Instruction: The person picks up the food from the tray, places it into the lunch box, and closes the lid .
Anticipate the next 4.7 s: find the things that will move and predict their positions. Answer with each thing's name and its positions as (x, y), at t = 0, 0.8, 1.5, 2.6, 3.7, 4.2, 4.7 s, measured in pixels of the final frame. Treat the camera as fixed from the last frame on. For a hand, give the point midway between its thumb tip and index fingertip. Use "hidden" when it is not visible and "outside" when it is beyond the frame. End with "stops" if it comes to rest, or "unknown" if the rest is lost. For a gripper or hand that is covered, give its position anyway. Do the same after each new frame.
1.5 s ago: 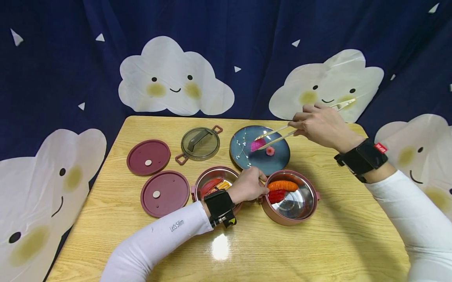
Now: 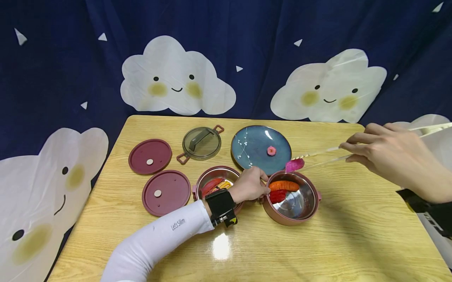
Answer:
cream kitchen tongs: (364, 147) (357, 175) (343, 186) (337, 187) (357, 159) (346, 145) (332, 138)
magenta sushi piece: (295, 165) (295, 194) (287, 205) stops
right hand: (347, 153) (342, 182) (331, 193) (325, 195) (340, 168) (333, 154) (321, 145)

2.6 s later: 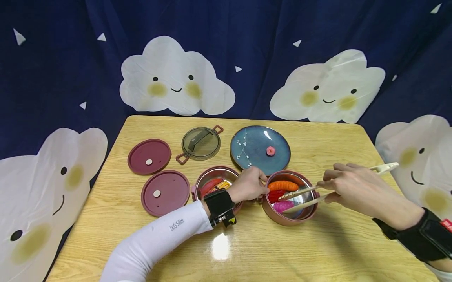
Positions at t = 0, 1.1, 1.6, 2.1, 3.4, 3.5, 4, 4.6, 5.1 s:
cream kitchen tongs: (335, 187) (356, 159) (344, 145) (331, 138) (315, 135) (315, 135) (314, 135) (316, 135) (324, 135)
right hand: (324, 195) (338, 169) (332, 154) (319, 145) (307, 141) (307, 142) (306, 143) (306, 142) (315, 143)

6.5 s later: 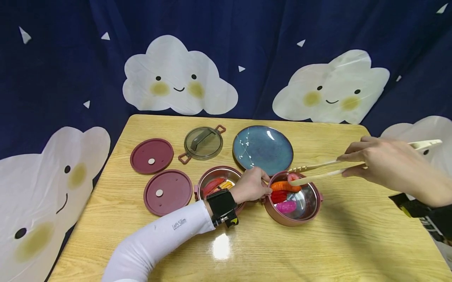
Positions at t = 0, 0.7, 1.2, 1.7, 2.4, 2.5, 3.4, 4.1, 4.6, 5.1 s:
cream kitchen tongs: (360, 161) (353, 177) (351, 180) (350, 178) (350, 179) (351, 179) (358, 168) (340, 155) (324, 152) (313, 150)
small round pink food piece: (293, 179) (294, 195) stops
left hand: (273, 187) (273, 187) (273, 187) (273, 187) (273, 187) (273, 187) (272, 187) (271, 182) (253, 173) (214, 166)
right hand: (344, 171) (340, 187) (338, 188) (338, 186) (338, 186) (338, 186) (345, 172) (331, 158) (318, 153) (309, 151)

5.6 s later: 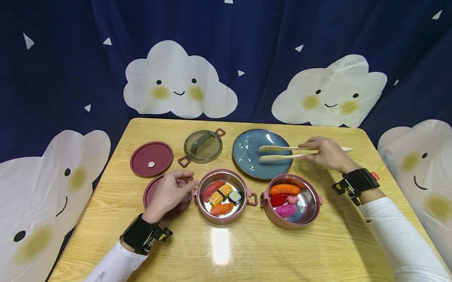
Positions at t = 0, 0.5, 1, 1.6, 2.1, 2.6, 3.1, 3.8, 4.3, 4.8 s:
cream kitchen tongs: (305, 152) (298, 152) (296, 154) stops
left hand: (197, 178) (202, 184) stops
right hand: (301, 153) (294, 152) (293, 154) (292, 155) (291, 154) (298, 147) (287, 149) (256, 169) (244, 177) (242, 180)

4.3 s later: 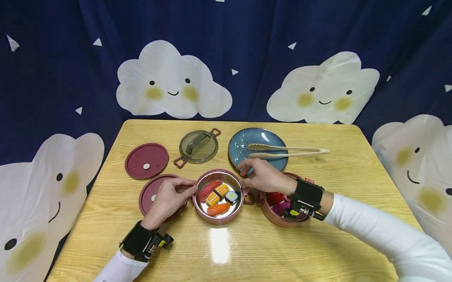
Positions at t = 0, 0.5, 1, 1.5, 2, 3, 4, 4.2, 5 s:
maroon round lid with white valve: (147, 161) (147, 161) (147, 161) (147, 161) (147, 161) (148, 161) (152, 157) (156, 159) (185, 176)
left hand: (199, 186) (199, 186) (183, 168) (147, 152) (129, 156) (131, 164) (135, 156) (139, 155) (170, 163)

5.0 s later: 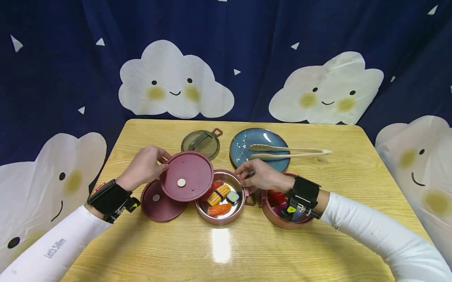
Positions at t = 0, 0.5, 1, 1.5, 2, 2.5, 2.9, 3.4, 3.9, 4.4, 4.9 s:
maroon round lid with white valve: (186, 176) (202, 186) (213, 193) (218, 194) stops
left hand: (172, 163) (188, 170) (199, 176) (205, 175) (208, 174) (211, 177) (218, 188) (216, 192) stops
right hand: (239, 180) (240, 180) (240, 180) (245, 179) (245, 178) (232, 183) (227, 190) (227, 194) stops

